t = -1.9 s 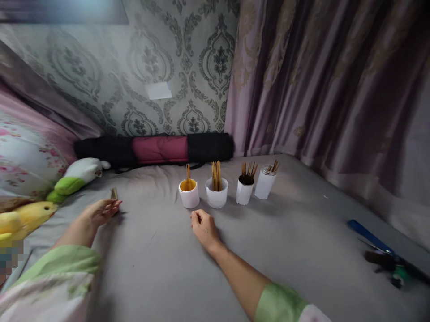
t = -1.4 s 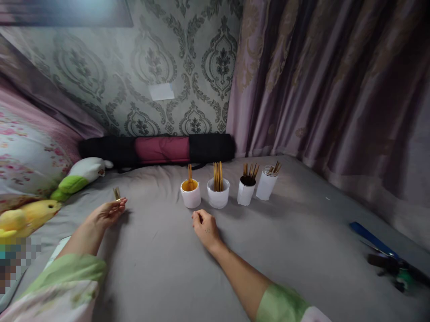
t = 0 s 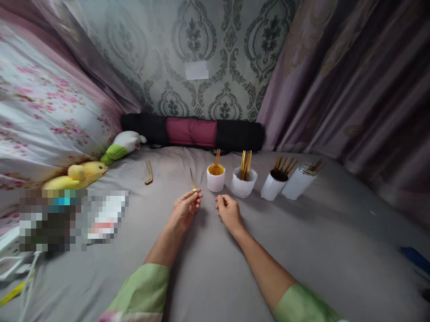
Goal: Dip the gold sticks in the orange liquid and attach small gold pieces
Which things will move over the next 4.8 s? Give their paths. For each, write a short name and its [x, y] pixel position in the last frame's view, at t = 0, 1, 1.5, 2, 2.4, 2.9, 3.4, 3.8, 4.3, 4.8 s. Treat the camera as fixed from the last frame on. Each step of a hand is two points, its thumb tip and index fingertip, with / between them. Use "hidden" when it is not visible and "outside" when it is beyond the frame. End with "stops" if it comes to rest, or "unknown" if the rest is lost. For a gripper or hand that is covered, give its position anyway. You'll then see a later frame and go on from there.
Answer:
long thin gold spoon: [193, 182] [197, 180] [207, 174] [215, 183] [222, 191] [225, 191] [225, 192] stops
left hand: [200, 195]/[200, 190] [204, 201]/[206, 197] [202, 204]/[207, 196] [202, 208]/[209, 198] [203, 210]/[211, 200] [204, 211]/[211, 202] [205, 209]/[210, 202] [207, 209]/[211, 203] stops

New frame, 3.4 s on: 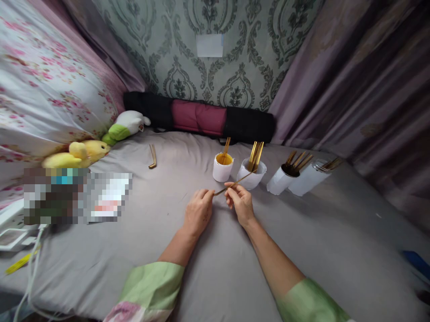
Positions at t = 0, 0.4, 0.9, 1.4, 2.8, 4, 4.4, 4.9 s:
long thin gold spoon: [234, 183] [235, 183] [237, 183] [237, 184] [242, 187] [242, 189] [242, 189] [239, 186]
left hand: [212, 199]/[217, 191] [214, 199]/[217, 193] [215, 198]/[219, 195] [216, 196]/[219, 195] [227, 206]/[230, 204] [228, 206]/[230, 205] [227, 205]/[229, 205] [223, 201]/[224, 200]
right hand: [229, 188]/[226, 185] [227, 188]/[224, 186] [227, 189]/[224, 187] [230, 188]/[227, 186] [235, 194]/[232, 194] [263, 166]/[256, 169] [265, 165]/[259, 168] [262, 162]/[257, 167]

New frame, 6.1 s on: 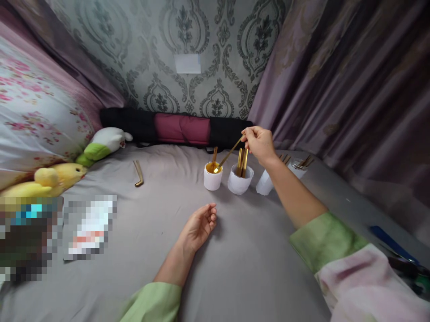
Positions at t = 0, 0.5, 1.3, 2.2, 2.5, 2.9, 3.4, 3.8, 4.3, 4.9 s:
long thin gold spoon: [229, 154] [226, 156] [220, 161] [215, 162] stops
right hand: [246, 127]/[242, 133] [234, 135]/[231, 140] [222, 145]/[219, 150] [220, 146]/[216, 151] [219, 146]/[215, 151] [219, 148]/[216, 154] [222, 151]/[218, 156] [225, 155]/[220, 158] [220, 169]/[217, 174] [215, 190]/[211, 195]

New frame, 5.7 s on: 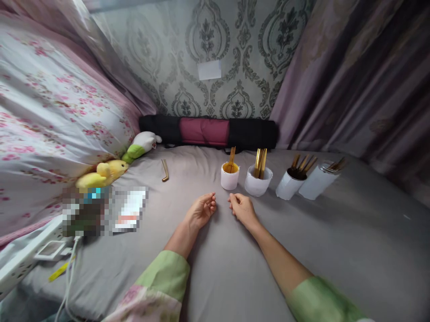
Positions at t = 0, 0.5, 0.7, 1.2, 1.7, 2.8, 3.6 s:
left hand: [214, 195]/[214, 194] [197, 182]/[196, 181] [187, 178]/[185, 178] [172, 176]/[172, 174] [167, 176]/[167, 175] stops

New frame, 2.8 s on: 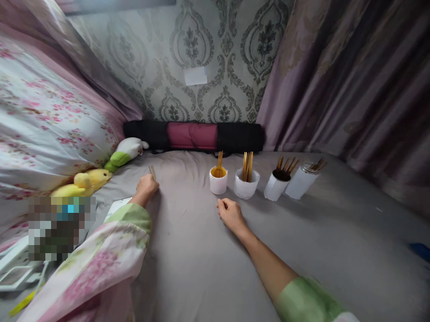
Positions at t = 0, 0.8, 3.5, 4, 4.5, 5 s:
long thin gold spoon: [153, 174] [153, 174] [156, 175] [159, 179] [165, 184] [170, 189]
left hand: [156, 184]/[154, 183] [155, 186]/[155, 183] [164, 179]/[162, 180] [168, 183]/[167, 183] [178, 188]/[177, 187] [187, 192]/[188, 190]

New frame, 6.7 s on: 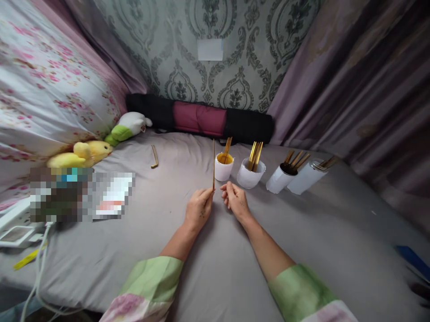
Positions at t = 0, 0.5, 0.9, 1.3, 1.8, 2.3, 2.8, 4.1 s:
long thin gold spoon: [214, 166] [224, 175] [228, 181] [229, 186] [228, 185] [229, 184] [231, 182] [234, 183]
left hand: [214, 197]/[220, 189] [215, 199]/[220, 193] [215, 200]/[220, 195] [216, 201]/[221, 198] [216, 200]/[219, 198] [217, 202]/[220, 199] [217, 196]/[220, 197] [220, 200]/[223, 201]
right hand: [229, 183]/[221, 189] [233, 181]/[224, 186] [234, 181]/[226, 185] [233, 181]/[225, 185] [228, 184]/[224, 185] [229, 184]/[224, 185] [230, 183]/[225, 187] [249, 159]/[245, 163]

